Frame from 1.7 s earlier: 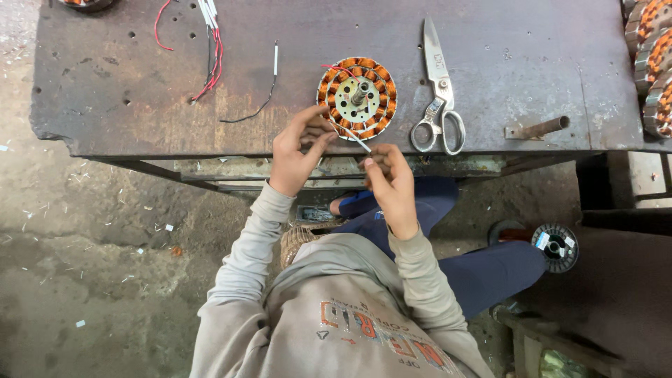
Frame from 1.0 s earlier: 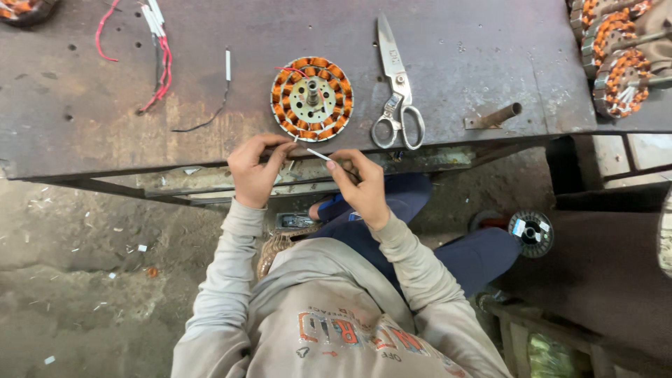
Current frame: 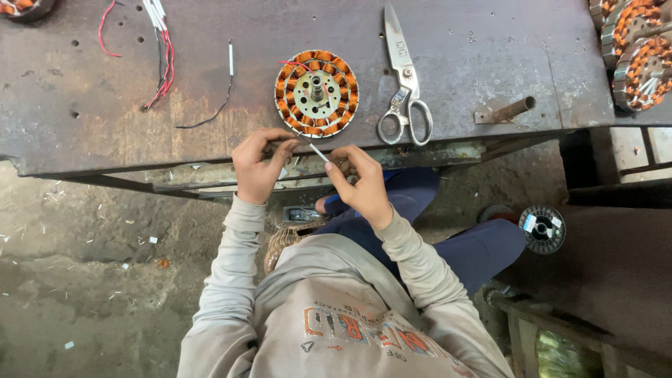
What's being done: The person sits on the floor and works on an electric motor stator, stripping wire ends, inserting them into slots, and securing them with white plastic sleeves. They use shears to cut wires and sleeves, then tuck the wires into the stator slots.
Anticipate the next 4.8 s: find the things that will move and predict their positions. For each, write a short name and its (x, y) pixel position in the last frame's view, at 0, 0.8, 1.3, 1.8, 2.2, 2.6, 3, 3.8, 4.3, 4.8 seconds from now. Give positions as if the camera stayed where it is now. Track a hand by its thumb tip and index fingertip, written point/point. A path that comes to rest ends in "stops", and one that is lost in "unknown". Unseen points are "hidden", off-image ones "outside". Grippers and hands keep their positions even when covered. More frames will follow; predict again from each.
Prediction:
left hand: (294, 140)/(288, 135) (308, 143)/(304, 134) (303, 140)/(311, 131) (305, 143)/(309, 134) (299, 145)/(301, 138) (304, 144)/(305, 136) (306, 145)/(305, 133) (302, 152)/(304, 140) stops
right hand: (327, 165)/(331, 157) (318, 153)/(322, 144) (332, 154)/(335, 143) (334, 155)/(339, 144) (328, 157)/(335, 148) (323, 149)/(331, 144) (322, 146)/(324, 144) (321, 149)/(326, 152) (323, 158)/(328, 151) (323, 155)/(329, 153)

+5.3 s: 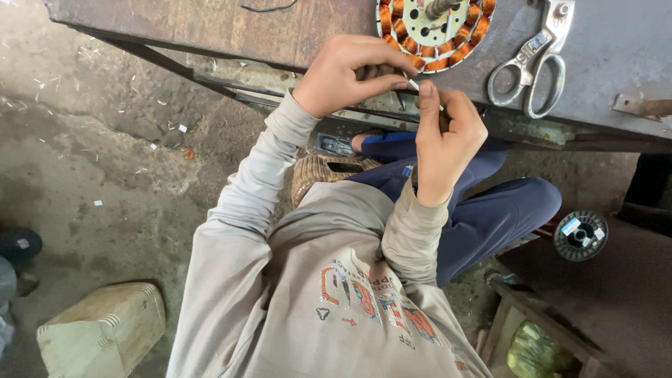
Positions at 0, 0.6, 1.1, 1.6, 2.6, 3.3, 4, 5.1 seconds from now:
black wire with white sleeve: (416, 86) (422, 83) (413, 82) (429, 105) (453, 118) (439, 99) (442, 94) (427, 91)
left hand: (401, 83)/(407, 67) (395, 71)/(404, 59) (394, 77)/(406, 56) (383, 72)/(385, 61) (399, 56)/(390, 43) (406, 62)/(397, 48) (409, 66)/(401, 51) (424, 62)/(441, 46)
right hand: (426, 83)/(430, 97) (430, 93)/(440, 98) (425, 102)/(436, 97) (460, 133)/(473, 130) (469, 130)/(475, 112) (436, 107)/(433, 124) (438, 101)/(430, 118) (435, 110)/(439, 90)

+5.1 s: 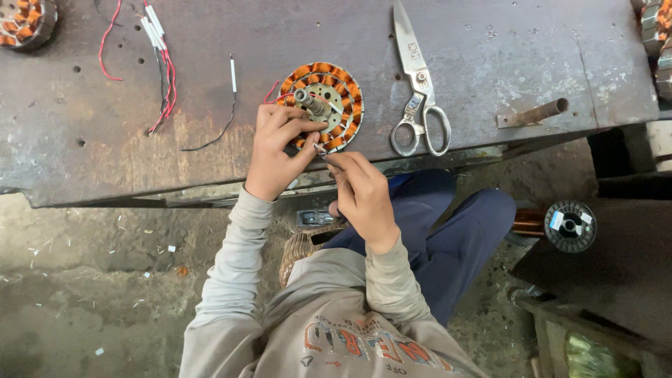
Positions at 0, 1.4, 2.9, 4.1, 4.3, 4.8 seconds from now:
round stator with copper coils and red lead: (319, 108) (325, 123) (303, 132) (313, 113) stops
black wire with white sleeve: (324, 158) (335, 160) (315, 142) (346, 113) (353, 112) (357, 111)
left hand: (316, 138)/(321, 124) (322, 149)/(325, 131) (305, 139)/(301, 123) (303, 152)/(296, 156) (305, 148)/(294, 155) (305, 145)/(294, 153)
right hand: (335, 170)/(329, 155) (336, 171)/(338, 165) (319, 134)/(315, 117) (370, 91)/(355, 100) (378, 87)/(361, 97) (381, 87)/(366, 97)

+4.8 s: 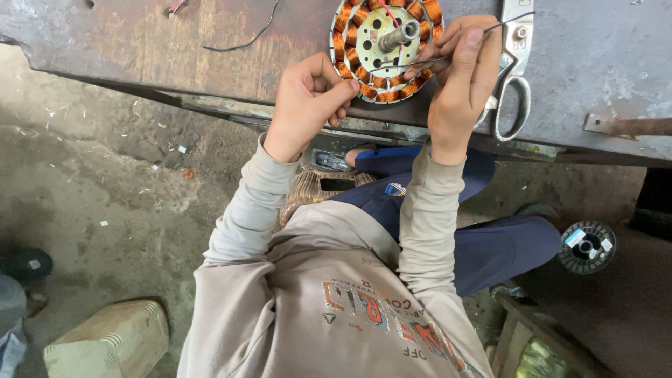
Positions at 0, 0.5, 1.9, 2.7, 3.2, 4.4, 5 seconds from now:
round stator with copper coils and red lead: (386, 46) (393, 46) (397, 43) (409, 44) (408, 43) (408, 35) (405, 38)
black wire with white sleeve: (433, 60) (440, 60) (435, 56) (437, 62) (433, 62) (473, 43) (476, 51)
left hand: (355, 84)/(340, 90) (357, 79)/(345, 91) (360, 72)/(348, 87) (359, 65)/(354, 62) (365, 60)/(350, 69) (368, 50)/(350, 49) (370, 54)/(349, 52)
right hand: (476, 37)/(450, 45) (482, 36)/(453, 47) (481, 31)/(454, 38) (473, 31)/(449, 39) (470, 32)/(446, 41) (526, 32)/(500, 30) (471, 29)/(491, 17)

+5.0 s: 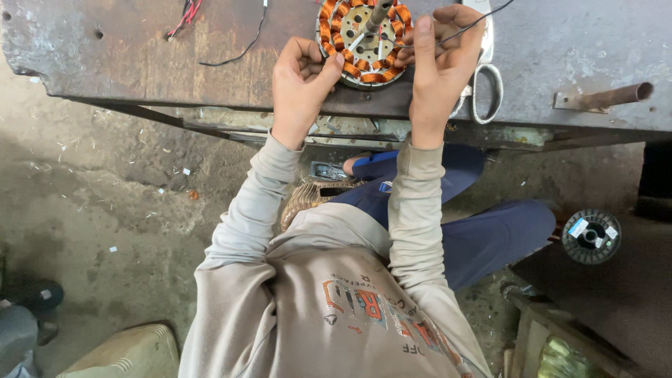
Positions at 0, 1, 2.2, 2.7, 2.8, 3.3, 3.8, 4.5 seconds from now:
black wire with white sleeve: (430, 44) (433, 88) (371, 84) stops
black wire with white sleeve: (255, 39) (252, 16) (322, 166) (311, 173) (310, 171) (328, 156) (359, 127) (357, 118)
left hand: (339, 57)/(321, 57) (261, 9)/(252, 6) (298, 146)/(299, 127) (302, 177)/(305, 164) (303, 176)/(303, 166) (315, 158)/(305, 147) (335, 81)/(327, 70) (337, 96)/(336, 73)
right hand: (424, 25)/(443, 13) (445, 91)/(510, 79) (333, 149)/(329, 146) (318, 171)/(318, 165) (320, 172)/(317, 167) (331, 161)/(329, 161) (360, 138)/(364, 136) (358, 125)/(362, 121)

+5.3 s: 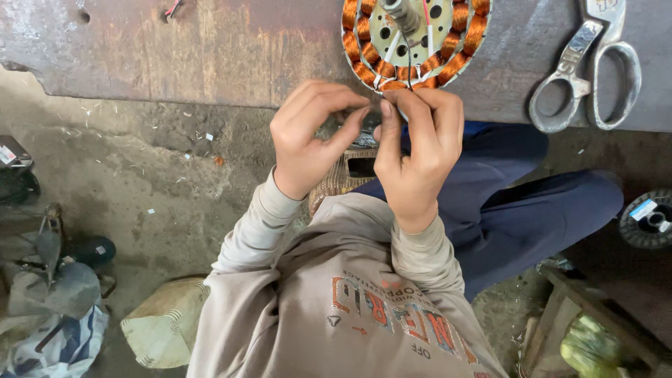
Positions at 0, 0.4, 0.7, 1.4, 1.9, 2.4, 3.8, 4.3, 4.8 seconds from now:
round stator with copper coils and red lead: (416, 23) (416, 23) (416, 23) (394, 26) (407, 17) (411, 5) (410, 13) stops
black wire with white sleeve: (378, 105) (376, 89) (376, 90) (384, 89) (394, 90) (407, 76) (400, 101) (393, 86) (391, 83)
left hand: (361, 111)/(357, 99) (358, 112)/(359, 96) (366, 97)/(361, 82) (375, 86)/(371, 76) (388, 107)/(388, 93) (395, 79)/(403, 61) (393, 114)/(392, 99) (386, 82)/(381, 75) (391, 109)/(383, 96)
right hand: (385, 103)/(394, 94) (385, 98)/(390, 87) (380, 101)/(386, 86) (396, 97)/(395, 80) (403, 85)/(406, 73) (407, 91)/(408, 74) (403, 89)/(405, 76) (402, 101)/(402, 83) (401, 86)/(400, 69)

